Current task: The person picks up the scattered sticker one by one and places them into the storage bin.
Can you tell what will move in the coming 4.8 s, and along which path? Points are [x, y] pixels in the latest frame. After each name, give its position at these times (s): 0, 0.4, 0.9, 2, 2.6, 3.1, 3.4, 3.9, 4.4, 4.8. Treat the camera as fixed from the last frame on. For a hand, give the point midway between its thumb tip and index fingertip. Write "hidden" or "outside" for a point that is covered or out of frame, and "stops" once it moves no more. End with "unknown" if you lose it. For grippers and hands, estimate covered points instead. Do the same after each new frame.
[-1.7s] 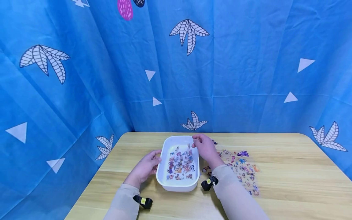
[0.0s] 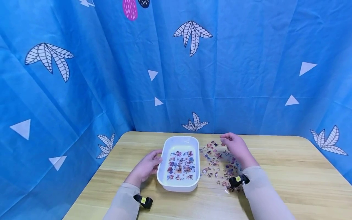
clear sticker sheet with purple, blue and orange figures: [242, 163] [242, 163] [242, 163] [242, 163] [241, 164] [239, 160] [239, 153] [235, 146] [229, 143] [219, 147]
right hand: [220, 138] [235, 139] [246, 144] [247, 152] [248, 154] [250, 151] [252, 148] [248, 141] [242, 138] [232, 140]

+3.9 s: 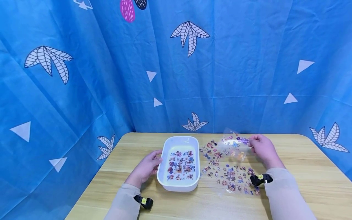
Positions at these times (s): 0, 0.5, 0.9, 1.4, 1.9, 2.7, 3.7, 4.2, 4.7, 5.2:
clear sticker sheet with purple, blue and orange figures: [235, 145] [228, 142] [219, 146] [204, 148] [190, 150] [186, 152] [183, 157] [182, 165] stops
right hand: [248, 140] [241, 137] [232, 139] [216, 140] [203, 140] [196, 139] [193, 140] [195, 139] [198, 139] [211, 142]

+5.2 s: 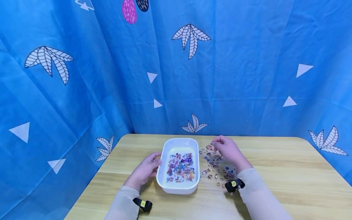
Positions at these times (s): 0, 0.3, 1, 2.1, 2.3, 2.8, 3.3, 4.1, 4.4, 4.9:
clear sticker sheet with small cartoon figures: [247, 181] [247, 181] [247, 181] [247, 181] [247, 181] [247, 181] [245, 184] [247, 176] [245, 165] [242, 150]
right hand: [211, 144] [222, 145] [247, 156] [251, 169] [250, 171] [250, 173] [251, 173] [252, 166] [254, 161] [253, 157]

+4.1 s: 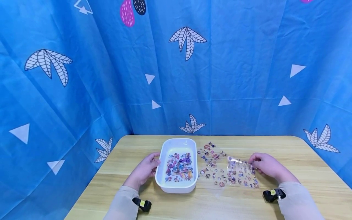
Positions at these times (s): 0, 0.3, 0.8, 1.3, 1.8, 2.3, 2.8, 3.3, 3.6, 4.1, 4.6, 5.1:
clear sticker sheet with small cartoon figures: [242, 172] [240, 162] [237, 148] [231, 147] [223, 145] [208, 145] [192, 145] [184, 146] [185, 149] [181, 156] [179, 164] [179, 164]
right hand: [248, 164] [251, 159] [250, 156] [244, 153] [236, 151] [220, 151] [203, 150] [194, 150] [193, 149] [191, 150] [194, 149] [202, 147]

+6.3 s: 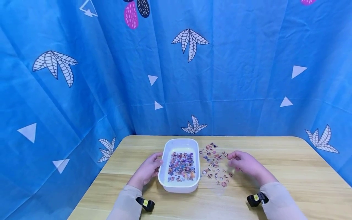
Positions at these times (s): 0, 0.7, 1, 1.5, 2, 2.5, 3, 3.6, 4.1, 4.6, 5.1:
clear sticker sheet with small cartoon figures: [217, 175] [217, 175] [217, 175] [220, 173] [222, 173] [225, 175] [225, 172] [227, 170] [225, 166] [214, 164] [204, 162]
right hand: [227, 161] [229, 169] [229, 172] [233, 171] [232, 171] [234, 172] [233, 166] [232, 161] [231, 157] [221, 154] [211, 152]

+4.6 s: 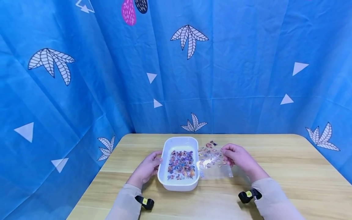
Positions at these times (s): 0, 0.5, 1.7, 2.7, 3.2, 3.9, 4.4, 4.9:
clear sticker sheet with small cartoon figures: [214, 163] [204, 161] [184, 164] [184, 167] [183, 170] stops
right hand: [220, 152] [211, 150] [192, 152] [193, 155] [200, 150] [215, 146] [224, 145] [225, 149]

